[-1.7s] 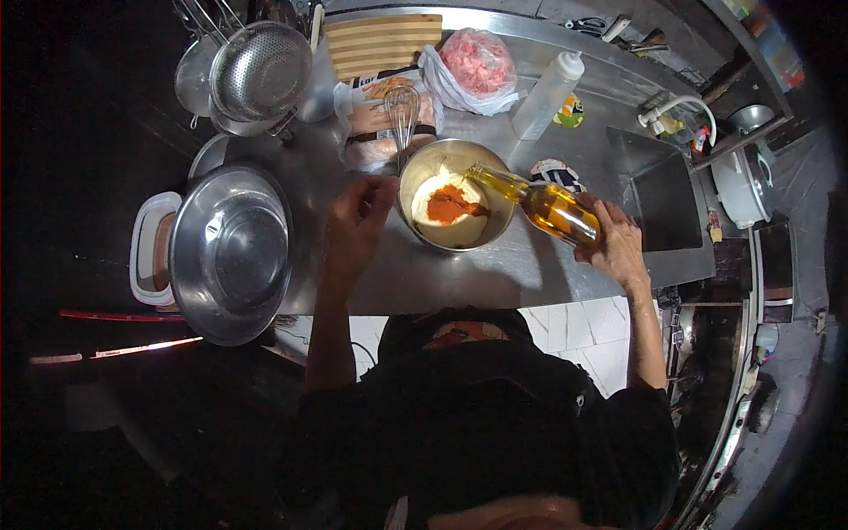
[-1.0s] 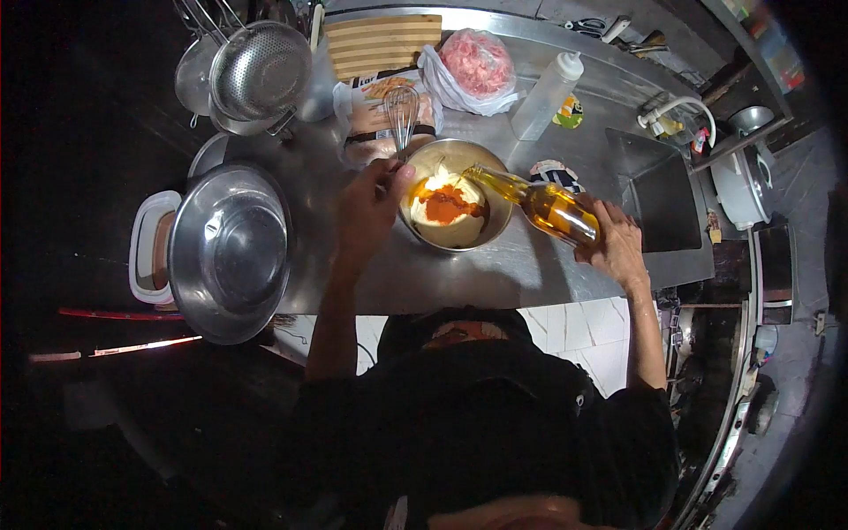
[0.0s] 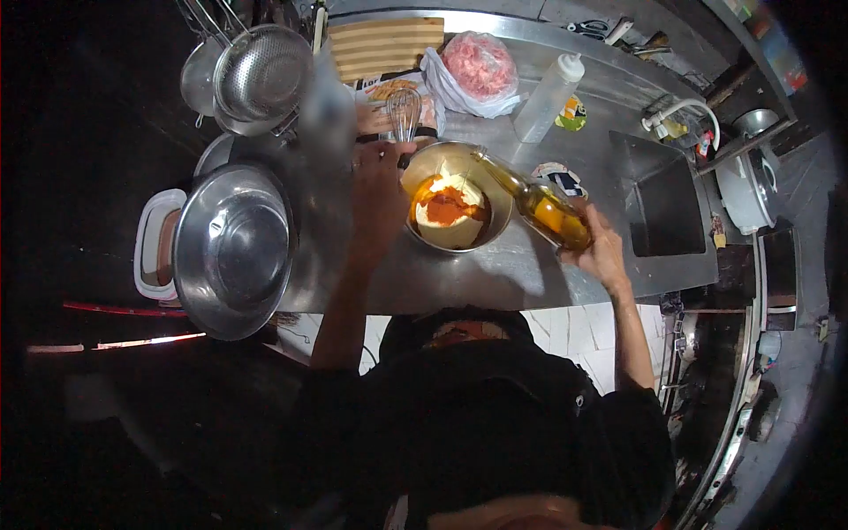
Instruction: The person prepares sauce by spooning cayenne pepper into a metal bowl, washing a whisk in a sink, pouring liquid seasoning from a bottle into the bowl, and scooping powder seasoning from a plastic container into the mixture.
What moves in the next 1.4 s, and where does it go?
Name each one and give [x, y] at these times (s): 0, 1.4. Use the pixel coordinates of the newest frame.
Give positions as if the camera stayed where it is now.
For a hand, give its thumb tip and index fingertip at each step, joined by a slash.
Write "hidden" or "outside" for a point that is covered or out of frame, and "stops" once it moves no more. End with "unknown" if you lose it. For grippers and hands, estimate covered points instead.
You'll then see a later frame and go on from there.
glass bottle of amber liquid: [545, 209] [573, 189]
black bottle cap: [404, 160] [587, 109]
left hand: [402, 168]/[407, 145] [584, 103]/[590, 86]
right hand: [566, 255]/[577, 203] [565, 247]/[594, 196]

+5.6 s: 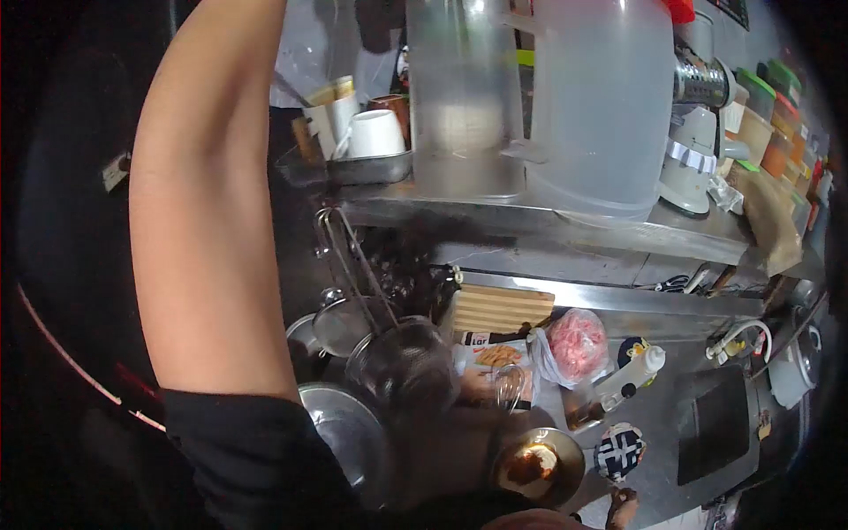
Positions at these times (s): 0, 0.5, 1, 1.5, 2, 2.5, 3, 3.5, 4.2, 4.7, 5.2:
plastic powder container with dark label: hidden [203, 10] outside outside outside outside outside outside outside outside outside
translucent round container lid: hidden hidden hidden [400, 501] outside outside outside [581, 516] stops

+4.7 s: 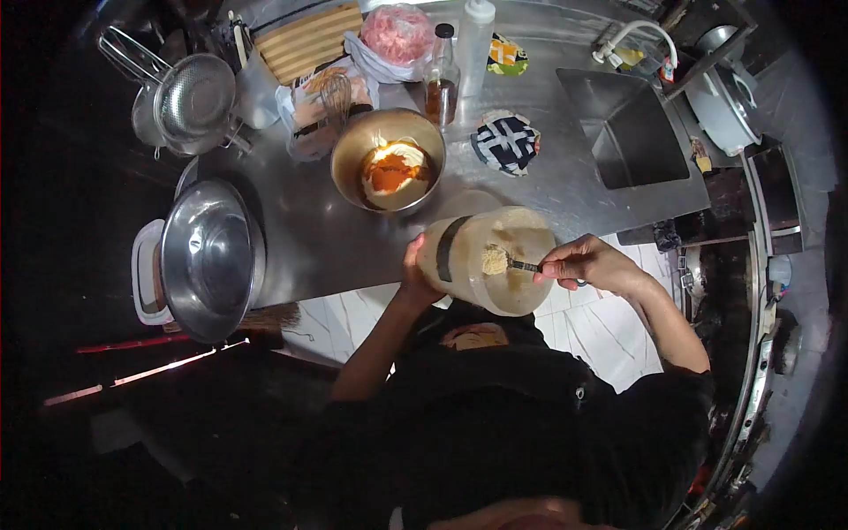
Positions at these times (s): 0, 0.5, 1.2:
plastic powder container with dark label: [485, 260] [447, 261] [408, 284]
metal measuring spoon: [514, 264] [469, 196] [415, 121]
left hand: [421, 234]/[459, 226] [381, 263]/[427, 246] [364, 307]/[390, 267]
right hand: [544, 272]/[540, 280] [510, 204]/[510, 217] [446, 125]/[445, 129]

